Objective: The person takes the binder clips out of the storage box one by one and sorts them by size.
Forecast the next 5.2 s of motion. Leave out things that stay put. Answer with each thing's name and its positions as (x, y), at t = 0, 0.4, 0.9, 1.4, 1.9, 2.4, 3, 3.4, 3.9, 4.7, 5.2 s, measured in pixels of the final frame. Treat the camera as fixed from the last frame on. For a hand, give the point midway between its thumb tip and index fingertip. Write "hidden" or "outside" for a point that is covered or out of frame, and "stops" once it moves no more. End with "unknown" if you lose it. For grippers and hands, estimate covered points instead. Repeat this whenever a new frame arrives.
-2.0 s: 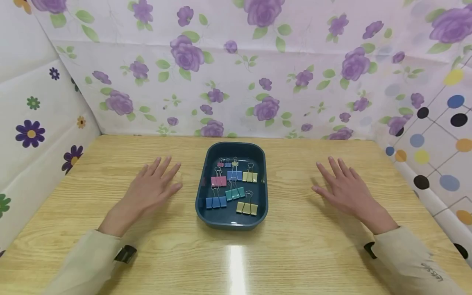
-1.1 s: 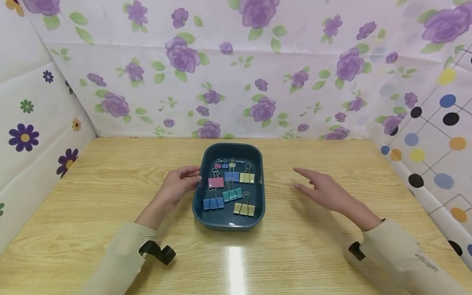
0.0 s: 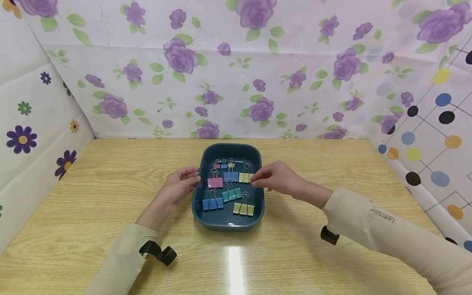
large yellow binder clip: (243, 209) (243, 209) (242, 211) (243, 213) (247, 207) (251, 192) (260, 178) (268, 168) (278, 167) (282, 171) (281, 173)
right hand: (249, 183) (243, 186) (239, 194) (239, 197) (242, 191) (243, 173) (253, 160) (263, 152) (272, 151) (276, 156) (276, 157)

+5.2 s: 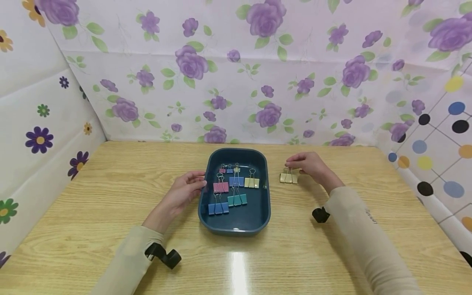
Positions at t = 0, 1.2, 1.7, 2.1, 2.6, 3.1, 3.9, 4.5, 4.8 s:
right hand: (283, 162) (284, 149) (266, 158) (259, 163) (247, 173) (233, 177) (230, 184) (229, 183) (230, 176)

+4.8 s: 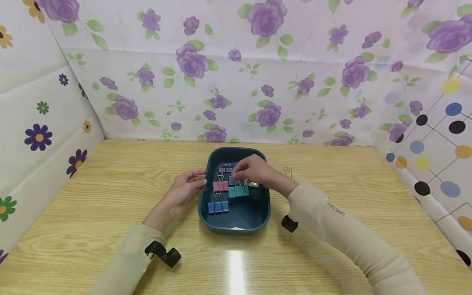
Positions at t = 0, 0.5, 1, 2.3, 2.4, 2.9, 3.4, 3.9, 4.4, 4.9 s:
large teal binder clip: (238, 191) (243, 182) (260, 168) (302, 163) (304, 164) (310, 173) (312, 178) stops
right hand: (230, 175) (236, 166) (253, 151) (296, 148) (298, 149) (303, 159) (305, 162) (305, 163) (308, 154) (286, 154)

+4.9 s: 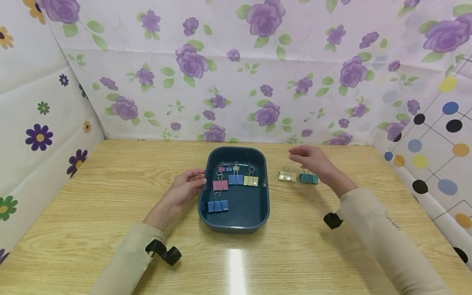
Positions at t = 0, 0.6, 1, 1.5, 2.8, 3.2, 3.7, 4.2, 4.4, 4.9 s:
large blue binder clip: (218, 206) (218, 206) (218, 206) (218, 206) (219, 207) (220, 206) (229, 191) (250, 180) (258, 176) (277, 171)
right hand: (285, 153) (253, 168) (237, 178) (222, 181) (210, 190) (211, 191) (221, 175) (241, 163) (250, 158) (271, 154)

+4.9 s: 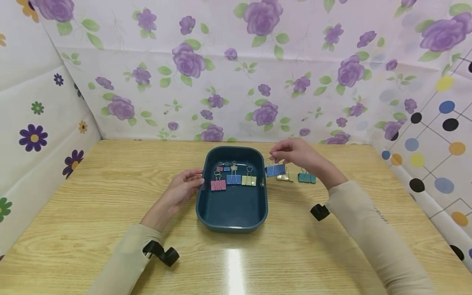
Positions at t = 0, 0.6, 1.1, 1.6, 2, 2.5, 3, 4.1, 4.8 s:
large blue binder clip: (275, 170) (302, 164) (323, 166) (331, 173) (330, 177) stops
right hand: (269, 154) (294, 148) (316, 149) (325, 157) (324, 161) (323, 163) (323, 152) (263, 151) (234, 148)

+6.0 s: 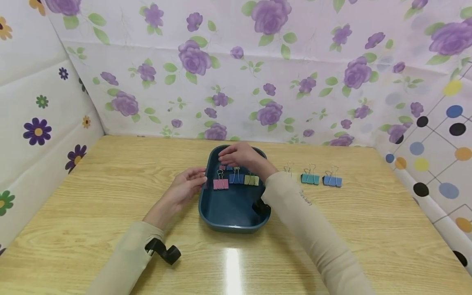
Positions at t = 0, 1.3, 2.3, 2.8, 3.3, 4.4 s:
medium pink binder clip: (221, 184) (220, 185) (223, 168) (235, 163) (251, 173) (287, 190)
right hand: (217, 157) (213, 174) (219, 153) (232, 148) (249, 157) (284, 175)

